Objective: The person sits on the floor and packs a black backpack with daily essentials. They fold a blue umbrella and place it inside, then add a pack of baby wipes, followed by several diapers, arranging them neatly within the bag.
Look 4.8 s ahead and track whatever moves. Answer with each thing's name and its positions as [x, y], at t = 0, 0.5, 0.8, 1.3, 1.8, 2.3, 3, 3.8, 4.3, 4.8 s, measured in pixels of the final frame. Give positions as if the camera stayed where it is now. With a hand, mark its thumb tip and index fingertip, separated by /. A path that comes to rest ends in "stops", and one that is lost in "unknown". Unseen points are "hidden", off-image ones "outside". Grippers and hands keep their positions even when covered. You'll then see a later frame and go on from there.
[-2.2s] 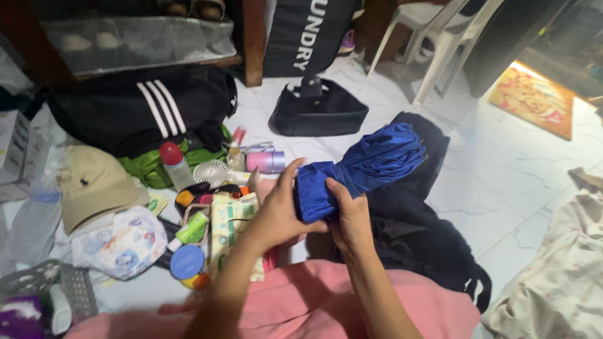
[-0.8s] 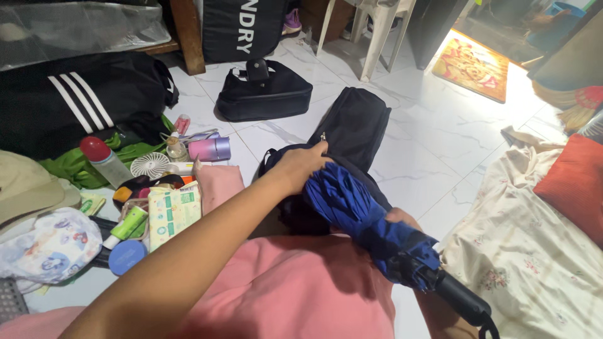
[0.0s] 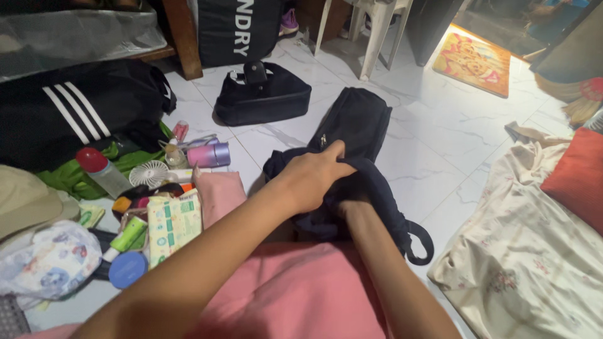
black backpack: [347, 196] [348, 195] [341, 184] [331, 192] [342, 206] [356, 194] [341, 203] [384, 186] [349, 207] [352, 202]
left hand: [327, 189]/[355, 176] [313, 190]/[344, 175] [293, 175]/[327, 161] [308, 195]/[328, 185] [286, 179]/[305, 167] [288, 147]/[304, 126] [280, 165]/[294, 126] [293, 237]/[307, 241] [300, 245]/[317, 241] [263, 263]/[267, 234]
right hand: [330, 188]/[331, 166] [317, 171]/[326, 161] [315, 165]/[324, 156] [328, 180]/[342, 175] [360, 213]/[361, 210] [413, 218]/[420, 216] [379, 186]/[366, 175] [438, 168]/[440, 139] [331, 196]/[313, 162] [300, 159]/[304, 131]

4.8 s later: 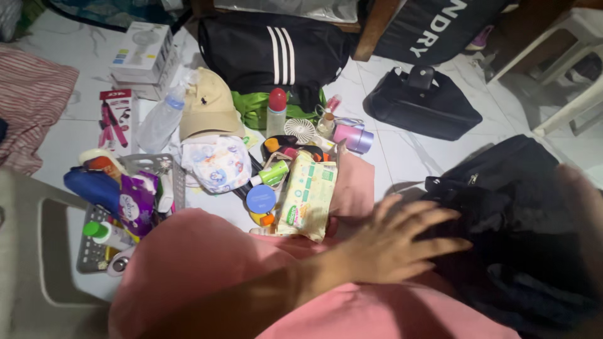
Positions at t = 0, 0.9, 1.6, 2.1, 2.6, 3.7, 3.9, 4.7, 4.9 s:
yellow pack of baby wipes: [307, 196] [313, 199] [309, 196] [314, 182] [320, 161] [359, 168] [379, 164] [371, 183] [364, 190]
left hand: [435, 268]/[466, 246] [315, 184]/[299, 172] [317, 191]/[291, 176] [331, 180]/[289, 164] [283, 152]/[317, 150] [346, 178]/[337, 146] [360, 174]/[317, 119] [377, 203]/[391, 179] [386, 164]/[391, 155]
right hand: [520, 188]/[551, 161] [317, 225]/[325, 241] [310, 217]/[306, 222] [312, 213]/[321, 204] [312, 234]/[316, 193] [411, 182]/[395, 169] [433, 175]/[410, 166] [421, 180]/[404, 170] [412, 185]/[398, 174]

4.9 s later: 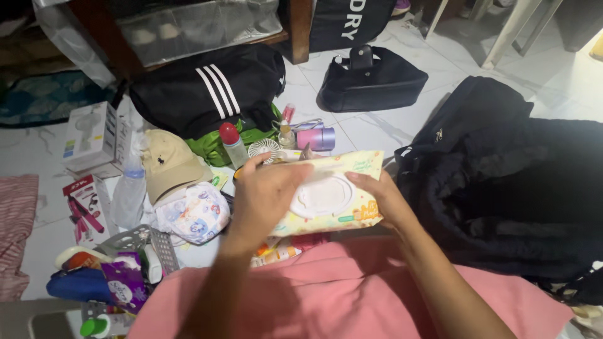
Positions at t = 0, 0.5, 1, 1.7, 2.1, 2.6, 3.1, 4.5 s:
yellow pack of baby wipes: [318, 194] [327, 185] [350, 155] [351, 146] [354, 135] [351, 142] [350, 154] [323, 166]
left hand: [304, 172]/[307, 162] [317, 147]/[328, 138] [347, 165]/[334, 154] [370, 149]/[368, 147] [395, 169]/[397, 167] [381, 148]/[321, 114] [362, 162]/[360, 144] [310, 188]/[308, 166]
right hand: [351, 175]/[341, 168] [370, 164]/[351, 155] [390, 153]/[373, 142] [394, 151]/[382, 136] [411, 151]/[384, 137] [401, 153]/[382, 139] [398, 149]/[372, 143] [371, 168]/[360, 153]

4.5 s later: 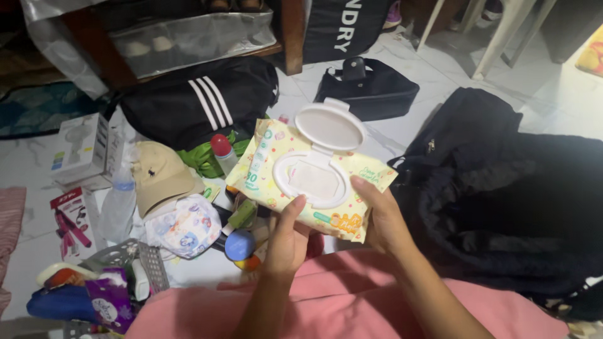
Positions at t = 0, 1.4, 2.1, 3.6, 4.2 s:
yellow pack of baby wipes: [311, 181] [287, 202] [319, 213] [284, 202] [317, 201]
left hand: [298, 203]/[297, 180] [284, 225]/[281, 194] [309, 249]/[300, 198] [283, 212]/[273, 191] [277, 190]/[292, 187]
right hand: [358, 183]/[348, 168] [329, 209]/[331, 167] [378, 175]/[379, 174] [349, 193]/[360, 161] [326, 201]/[322, 185]

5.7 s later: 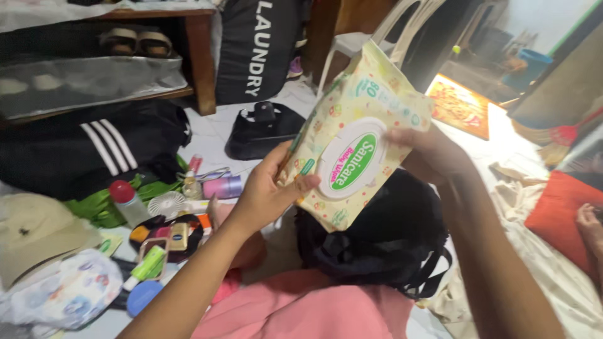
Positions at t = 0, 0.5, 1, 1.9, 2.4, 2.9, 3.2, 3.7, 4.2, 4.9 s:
black backpack: [377, 231] [369, 246] [341, 228] [333, 241] [328, 232] [329, 231] [333, 234] [335, 231] [334, 229] [334, 225]
yellow pack of baby wipes: [356, 139] [390, 167] [371, 146] [268, 179] [290, 205] [303, 212] [309, 211] [308, 221] [310, 221] [311, 209]
left hand: [316, 178]/[313, 146] [319, 217]/[327, 195] [279, 185]/[296, 176] [290, 234]/[284, 180] [293, 243]/[290, 184] [292, 248]/[291, 186] [298, 248]/[302, 189] [297, 251]/[300, 194] [296, 250]/[297, 188] [301, 239]/[306, 179]
right hand: [387, 136]/[369, 107] [381, 174]/[393, 143] [355, 193]/[371, 161] [314, 219]/[325, 186] [336, 238]/[333, 208] [323, 227]/[330, 223] [327, 208]/[323, 205] [347, 237]/[337, 227] [321, 231]/[312, 212] [327, 225]/[322, 210]

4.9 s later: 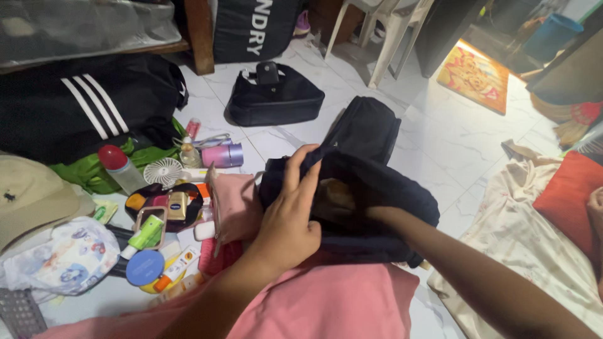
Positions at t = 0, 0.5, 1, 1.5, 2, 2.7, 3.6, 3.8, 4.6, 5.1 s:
black backpack: [351, 211] [353, 212] [356, 213] [343, 217] [331, 212] [314, 211] [323, 211] [324, 210] [314, 209] [318, 214]
yellow pack of baby wipes: [334, 200] [345, 211] [386, 223] [386, 223] [386, 223] [304, 212] [305, 218] [297, 223] [289, 221] [299, 219]
left hand: [308, 221]/[319, 155] [310, 231]/[315, 166] [365, 213]/[369, 209] [324, 223]/[321, 209] [287, 211]/[285, 206] [272, 220]/[266, 201] [289, 225]/[295, 204] [294, 218]/[307, 194] [294, 168]/[290, 170] [294, 200]/[306, 192]
right hand: [331, 201]/[326, 183] [348, 216]/[339, 205] [358, 173]/[347, 173] [351, 193]/[355, 185] [310, 201]/[314, 196] [302, 214]/[297, 198] [319, 210]/[312, 190] [313, 216]/[305, 192] [313, 232]/[301, 203] [323, 231]/[320, 206]

